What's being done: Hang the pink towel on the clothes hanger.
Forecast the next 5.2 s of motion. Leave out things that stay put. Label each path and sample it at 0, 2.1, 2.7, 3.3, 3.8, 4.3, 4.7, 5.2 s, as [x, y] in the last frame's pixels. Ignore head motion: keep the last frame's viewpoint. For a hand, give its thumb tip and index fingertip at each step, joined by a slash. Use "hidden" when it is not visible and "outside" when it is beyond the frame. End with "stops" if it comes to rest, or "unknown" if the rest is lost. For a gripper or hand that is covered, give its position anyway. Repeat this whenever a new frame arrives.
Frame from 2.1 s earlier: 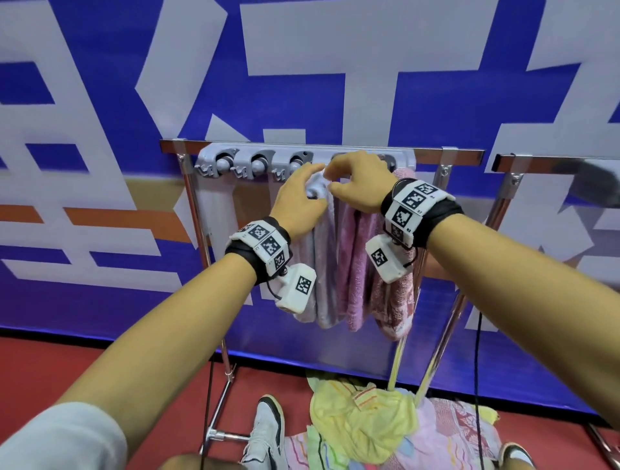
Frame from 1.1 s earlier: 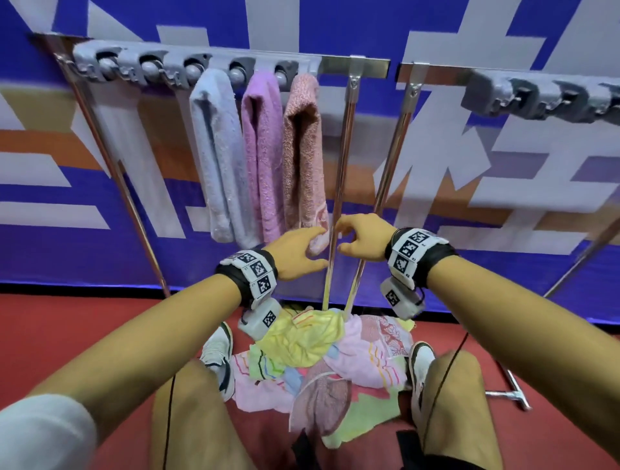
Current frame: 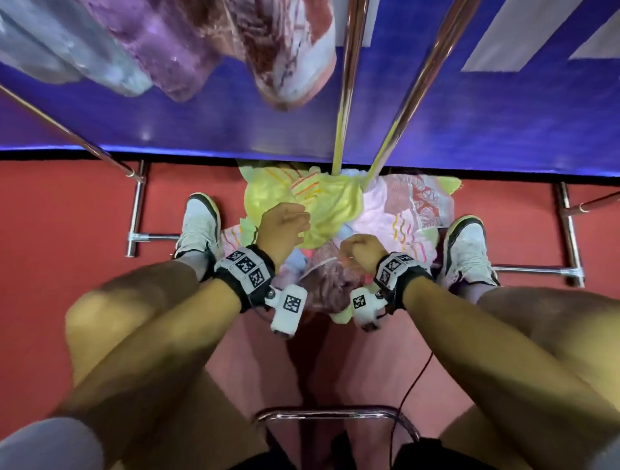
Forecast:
dusty pink towel with patterned border: [329, 279] hidden hidden [333, 295] [328, 267] [329, 295] [336, 281] [316, 291]
left hand: [306, 218]/[306, 213] [515, 262]/[528, 263] [351, 236]/[357, 237] [322, 253]/[329, 245] [291, 229]/[299, 228] [328, 279]/[335, 267] [303, 272]/[301, 271] [332, 271]/[315, 264]

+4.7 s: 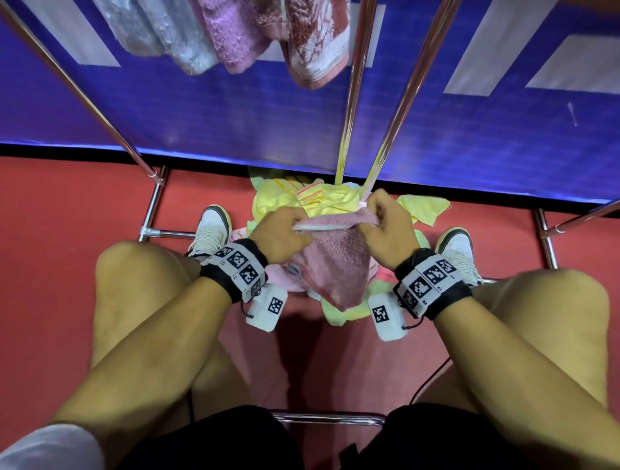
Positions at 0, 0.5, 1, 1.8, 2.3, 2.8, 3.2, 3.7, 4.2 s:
dusty pink towel with patterned border: [336, 257] [317, 264] [332, 265] [399, 95] [448, 97] [406, 77] [434, 63] [513, 118] [481, 89]
left hand: [309, 238]/[308, 235] [335, 234]/[320, 228] [337, 249]/[315, 242] outside unknown
right hand: [362, 220]/[370, 219] [342, 234]/[329, 225] [335, 220]/[344, 224] unknown

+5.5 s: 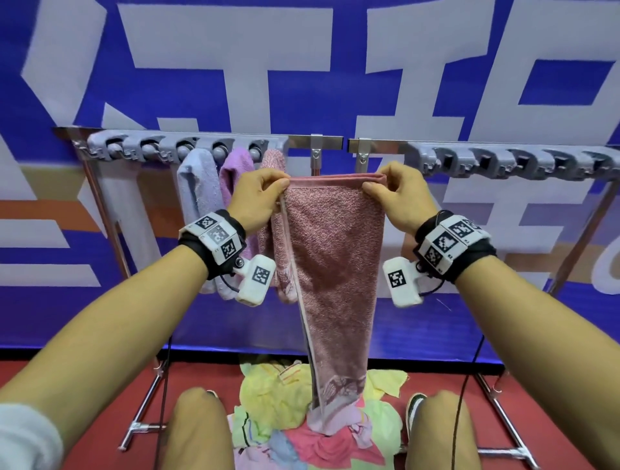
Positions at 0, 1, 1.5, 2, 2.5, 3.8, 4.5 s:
dusty pink towel with patterned border: [335, 286] [322, 322] [330, 320] [324, 299] [340, 265] [316, 255] [287, 287]
left hand: [285, 180]/[291, 180] [327, 190]/[335, 194] [337, 196]/[341, 189] [315, 166]/[319, 163] [335, 253]/[338, 255] [314, 218]/[308, 240] [306, 209]/[300, 213]
right hand: [364, 183]/[371, 186] [342, 201]/[337, 191] [334, 200]/[352, 195] [338, 205]/[334, 206] [377, 145]/[367, 152] [363, 186]/[361, 203] [303, 220]/[310, 227]

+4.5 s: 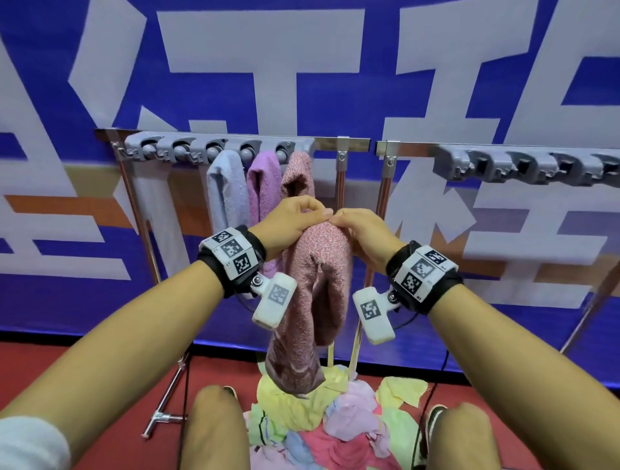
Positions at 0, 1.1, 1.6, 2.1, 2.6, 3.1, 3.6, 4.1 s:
dusty pink towel with patterned border: [312, 291] [230, 247] [173, 212] [165, 185] [194, 200] [191, 200] [188, 213] [195, 214]
left hand: [334, 212]/[327, 216] [231, 172]/[230, 172] [157, 154]/[159, 157] [147, 171]/[150, 146] [167, 173]/[174, 148] [181, 178]/[188, 152] [176, 173]/[191, 148] [200, 187]/[181, 150]
right hand: [329, 223]/[337, 231] [237, 186]/[229, 189] [183, 153]/[171, 156] [162, 123]/[158, 128] [197, 139]/[198, 141] [196, 157]/[194, 140] [198, 161]/[197, 156] [203, 174]/[203, 161]

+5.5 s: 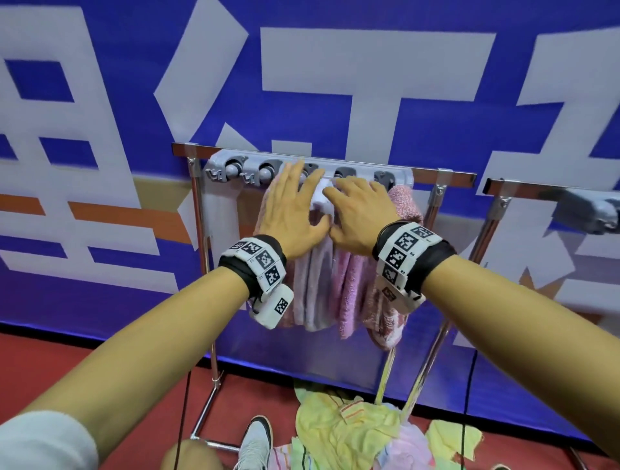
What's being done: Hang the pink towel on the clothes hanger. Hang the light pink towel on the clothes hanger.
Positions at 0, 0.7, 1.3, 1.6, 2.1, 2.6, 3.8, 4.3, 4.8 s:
light pink striped towel: [407, 448] [407, 448] [407, 448] [407, 448] [407, 448] [404, 447] [416, 463] outside outside
left hand: [326, 215]/[318, 171] [433, 276]/[424, 225] [443, 356]/[438, 310] [441, 376]/[440, 337] [408, 405]/[398, 373] [373, 425]/[366, 395] [424, 467]/[409, 425] [405, 434]/[402, 438] outside/[410, 456]
right hand: [332, 225]/[331, 203] [436, 271]/[435, 231] [446, 346]/[448, 305] [442, 374]/[443, 339] [424, 424]/[423, 402] [405, 463]/[403, 444] [398, 436]/[402, 432] [406, 459]/[411, 461] outside

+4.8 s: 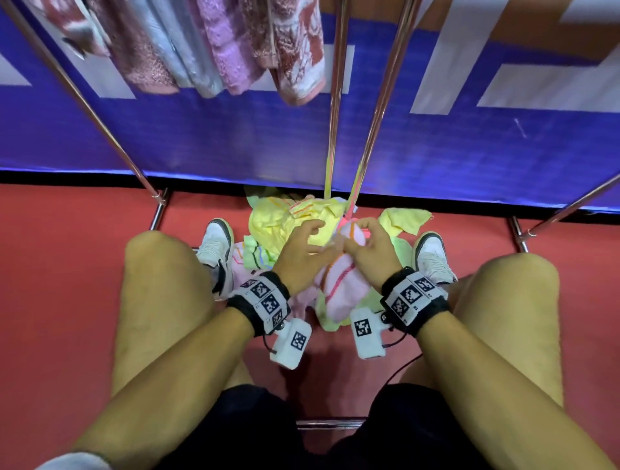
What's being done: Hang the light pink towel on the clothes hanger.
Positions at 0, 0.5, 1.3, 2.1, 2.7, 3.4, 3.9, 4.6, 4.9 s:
light pink striped towel: [339, 276] [328, 272] [323, 274] [310, 261] [313, 265] [325, 272] [326, 278] stops
left hand: [344, 245]/[327, 223] [326, 259]/[322, 254] [331, 245]/[313, 257] [263, 198]/[267, 217] [268, 211]/[275, 216] [327, 239]/[334, 232] [330, 241]/[339, 240] [338, 241]/[347, 239] [340, 246]/[348, 244]
right hand: [338, 241]/[350, 232] [346, 240]/[349, 237] [346, 242]/[354, 255] [373, 269]/[367, 268] [361, 246]/[368, 245] [336, 250]/[342, 244] [347, 247]/[346, 246] [345, 244]/[349, 249] [345, 242]/[350, 248]

